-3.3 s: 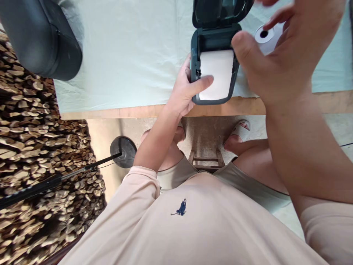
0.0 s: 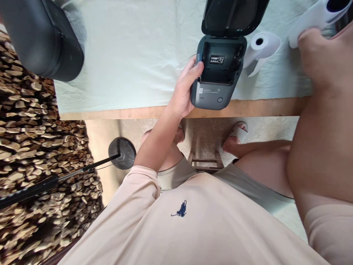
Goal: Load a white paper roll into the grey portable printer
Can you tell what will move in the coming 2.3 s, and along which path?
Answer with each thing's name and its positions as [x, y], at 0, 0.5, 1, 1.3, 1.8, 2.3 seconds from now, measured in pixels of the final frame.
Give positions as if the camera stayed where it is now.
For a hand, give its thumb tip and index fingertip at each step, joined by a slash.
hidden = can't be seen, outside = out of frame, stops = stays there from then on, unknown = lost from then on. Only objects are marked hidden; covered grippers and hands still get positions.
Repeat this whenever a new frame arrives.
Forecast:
white paper roll with narrow core: [260, 49] [257, 47] [250, 44] [226, 65] [219, 73] hidden
left hand: [202, 62]/[214, 44] [204, 62]/[215, 48] [204, 63]/[214, 52] [197, 67]/[212, 57] [214, 77]/[215, 57] unknown

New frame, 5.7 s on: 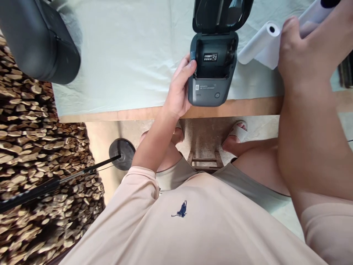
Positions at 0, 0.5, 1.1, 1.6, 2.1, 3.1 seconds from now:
white paper roll with wide core: [313, 16] [284, 25] [235, 40] [218, 66] [210, 68] [206, 97]
left hand: [195, 61]/[206, 48] [195, 62]/[202, 44] [196, 63]/[214, 50] [186, 73]/[205, 56] [205, 75]/[206, 50] [197, 73]/[206, 49]

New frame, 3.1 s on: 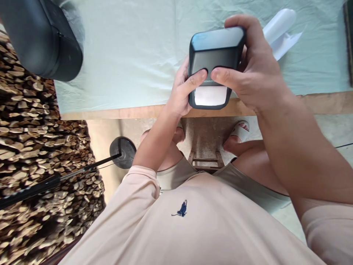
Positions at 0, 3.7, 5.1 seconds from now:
white paper roll with wide core: [211, 95] hidden [338, 26]
white paper roll with narrow core: [279, 28] [276, 23] [284, 21]
left hand: [202, 69]/[212, 45] [204, 60]/[217, 53] [203, 60]/[216, 53]
right hand: [218, 73]/[229, 27] [289, 22]/outside [262, 38]/outside

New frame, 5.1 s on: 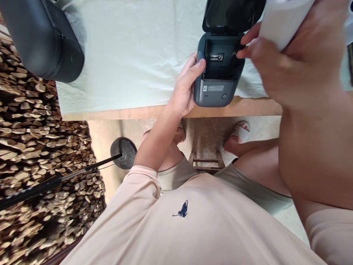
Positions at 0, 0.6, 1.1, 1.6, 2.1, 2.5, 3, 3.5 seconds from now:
white paper roll with narrow core: [284, 21] [226, 47] [220, 61] [216, 66] [217, 53] [226, 54] [213, 65] [221, 87]
left hand: [203, 60]/[216, 53] [206, 59]/[221, 50] [205, 59]/[218, 53] [210, 69]/[213, 54] [202, 60]/[213, 48] [201, 61]/[220, 47] [210, 67]/[213, 54] [220, 93]/[199, 43]
right hand: [262, 38]/outside [237, 66]/[237, 38] [237, 62]/[231, 52] [240, 61]/[227, 57] [232, 70]/[225, 62] [236, 62]/[231, 43] [228, 75]/[223, 66] outside

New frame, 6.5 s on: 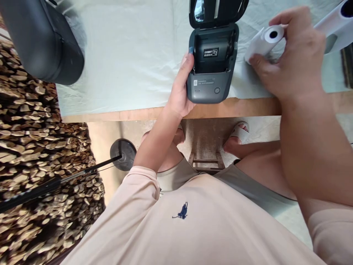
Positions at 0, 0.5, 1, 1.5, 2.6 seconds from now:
white paper roll with wide core: [335, 25] [305, 23] [264, 20] [218, 62] [206, 94]
left hand: [189, 62]/[204, 59] [192, 59]/[208, 56] [195, 60]/[205, 56] [169, 88]/[196, 81] [192, 70]/[213, 59]

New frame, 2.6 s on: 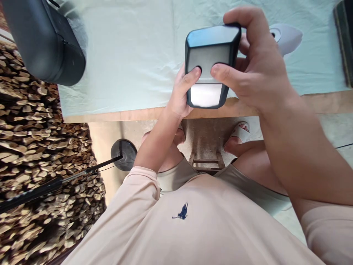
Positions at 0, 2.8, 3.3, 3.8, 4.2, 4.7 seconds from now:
grey portable printer: [211, 66] [219, 68] [219, 68] [218, 69] [216, 71] [223, 71]
white paper roll with wide core: [206, 94] hidden hidden hidden [329, 20] [329, 20]
white paper roll with narrow core: [283, 38] [283, 38] [269, 31] [255, 25] [219, 63] [223, 78]
left hand: [192, 70]/[213, 60] [202, 63]/[219, 55] [202, 62]/[218, 51] [202, 65]/[215, 49] [201, 64]/[215, 57] [217, 84]/[217, 58]

